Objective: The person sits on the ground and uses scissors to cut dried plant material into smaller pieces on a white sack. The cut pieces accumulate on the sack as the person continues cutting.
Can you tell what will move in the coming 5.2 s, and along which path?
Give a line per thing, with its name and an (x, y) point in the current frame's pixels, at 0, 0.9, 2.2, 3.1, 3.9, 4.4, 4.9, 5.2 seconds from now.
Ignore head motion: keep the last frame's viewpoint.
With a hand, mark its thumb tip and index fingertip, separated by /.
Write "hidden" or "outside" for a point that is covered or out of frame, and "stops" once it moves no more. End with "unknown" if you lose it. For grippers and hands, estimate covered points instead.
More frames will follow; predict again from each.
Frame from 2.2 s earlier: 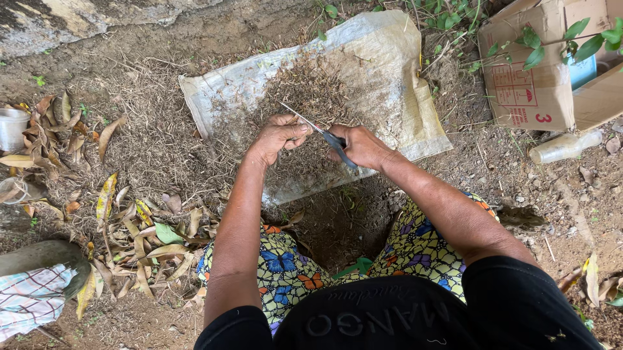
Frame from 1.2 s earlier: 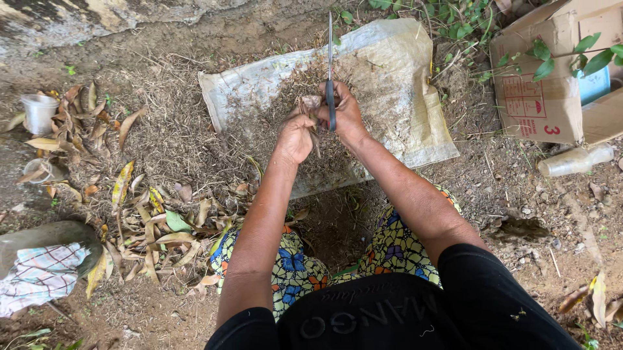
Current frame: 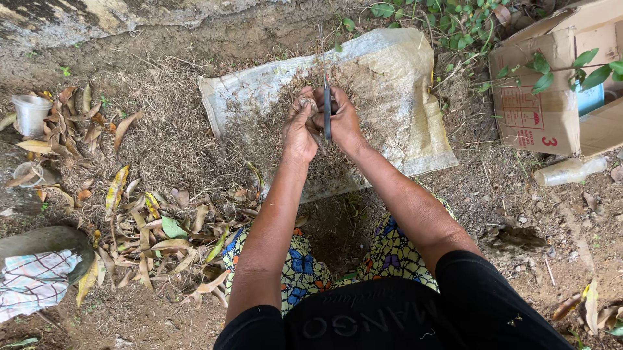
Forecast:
dark-handled scissors: (327, 93) (323, 94) (341, 83) (337, 115) (336, 116) (342, 121) (336, 123) (333, 123)
bunch of dried leaves: (311, 109) (305, 112) (327, 132) (306, 125) (301, 123) stops
left hand: (307, 100)/(307, 86) (298, 100)/(295, 95) (319, 113)/(324, 105) (315, 110)/(318, 109) (311, 114)/(314, 112) (310, 118)/(313, 116) (310, 120)/(313, 119) (314, 122)/(318, 123)
right hand: (312, 116)/(317, 90) (308, 112)/(317, 97) (319, 96)/(342, 72) (342, 145)/(343, 109) (340, 146)/(345, 110) (342, 157)/(344, 112) (348, 138)/(342, 116) (338, 151)/(340, 117)

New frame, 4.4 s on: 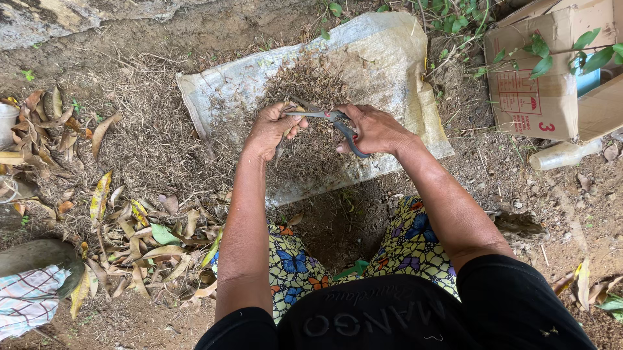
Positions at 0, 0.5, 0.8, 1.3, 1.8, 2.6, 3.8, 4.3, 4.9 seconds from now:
dark-handled scissors: (333, 117) (327, 118) (324, 119) (324, 121) (330, 118) (321, 121) (327, 118) (323, 123) (321, 125)
left hand: (300, 114)/(303, 112) (300, 116)/(303, 115) (304, 119)/(308, 119) (304, 121)/(308, 123) (297, 113)/(298, 114) (303, 120)/(308, 120) (302, 118)/(306, 113) (306, 124)/(310, 123) (309, 127)/(313, 125)
right hand: (335, 155)/(335, 107) (340, 134)/(333, 111) (330, 148)/(331, 112) (335, 141)/(330, 117) (332, 152)/(338, 118) (325, 153)/(330, 121) (331, 151)/(334, 110) (325, 153)/(330, 117) (327, 150)/(328, 127)

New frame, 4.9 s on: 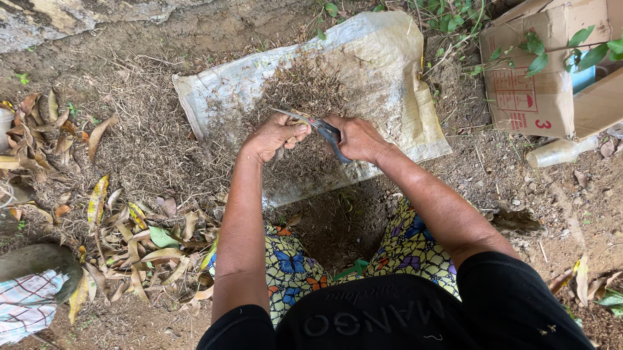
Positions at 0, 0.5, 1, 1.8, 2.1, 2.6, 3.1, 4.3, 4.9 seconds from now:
dark-handled scissors: (318, 125) (324, 120) (322, 120) (327, 120) (334, 89) (318, 87) (298, 94) (309, 111) (312, 111)
bunch of dried leaves: (293, 122) (286, 121) (288, 123) (296, 117) (291, 109) (304, 101) (290, 104) (281, 100) (280, 99)
left hand: (307, 127)/(310, 126) (297, 121)/(300, 124) (305, 128)/(309, 127) (303, 118)/(308, 121) (297, 99)/(299, 99) (304, 100)/(311, 102) (292, 106)/(293, 104) (284, 102)/(287, 105) (283, 102)/(287, 103)
right hand: (325, 150)/(326, 127) (331, 155)/(333, 122) (336, 132)/(326, 111) (335, 145)/(330, 122) (318, 118)/(323, 86) (302, 118)/(308, 87) (293, 125)/(304, 94) (311, 144)/(314, 117) (311, 147)/(318, 108)

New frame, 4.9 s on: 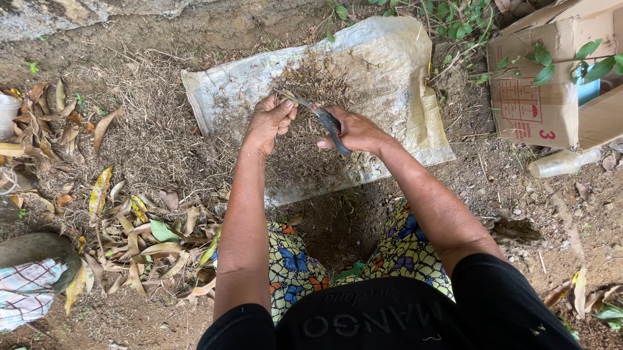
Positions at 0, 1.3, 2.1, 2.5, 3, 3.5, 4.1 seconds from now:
bunch of dried leaves: (287, 98) (298, 106) (301, 109) (304, 110) (303, 110) (305, 106) (300, 99)
left hand: (291, 101)/(294, 103) (304, 109)/(308, 112) (297, 108)/(306, 110) (304, 108)/(310, 113) (301, 107)/(308, 108) (304, 105)/(306, 102) (301, 97)/(304, 96)
right hand: (316, 148)/(325, 109) (318, 145)/(325, 119) (339, 138)/(335, 111) (333, 148)/(333, 109) (337, 136)/(333, 110) (323, 142)/(326, 113) (321, 144)/(333, 115)

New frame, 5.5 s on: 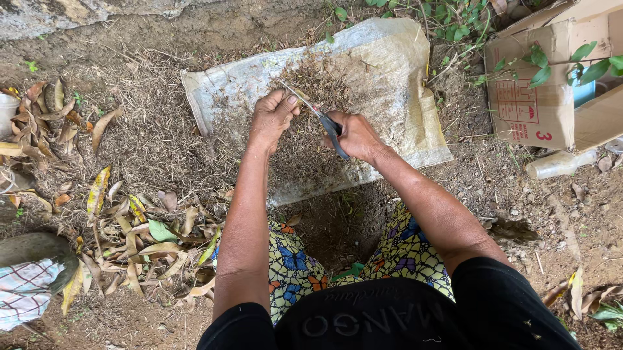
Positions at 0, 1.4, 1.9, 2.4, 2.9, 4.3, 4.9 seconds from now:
left hand: (295, 98)/(299, 99) (298, 104)/(303, 103) (301, 110)/(306, 108) (299, 102)/(302, 104) (297, 103)/(301, 104) (296, 102)/(304, 105) (308, 108)/(316, 110)
right hand: (321, 142)/(323, 124) (329, 144)/(327, 125) (323, 147)/(326, 124) (320, 152)/(333, 131) (323, 146)/(327, 127) (330, 153)/(339, 119) (321, 153)/(333, 121)

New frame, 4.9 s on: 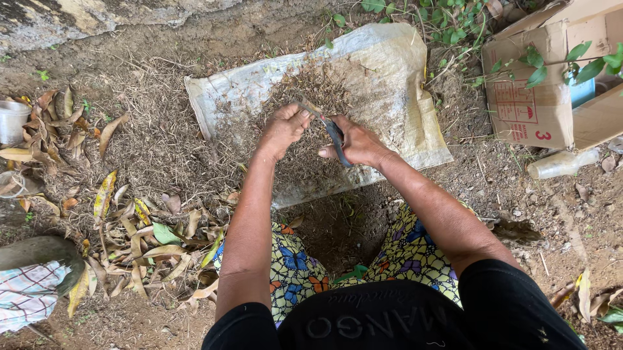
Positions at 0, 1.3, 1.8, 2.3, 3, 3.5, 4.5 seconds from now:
left hand: (307, 111)/(315, 113) (315, 112)/(319, 117) (303, 108)/(307, 113) (304, 110)/(310, 115) (305, 112)/(308, 118) (311, 117)/(313, 122) (308, 120)/(310, 124)
right hand: (320, 155)/(332, 124) (325, 149)/(331, 126) (332, 148)/(336, 123) (339, 151)/(334, 132) (328, 153)/(330, 135) (324, 155)/(327, 139) (323, 159)/(335, 136)

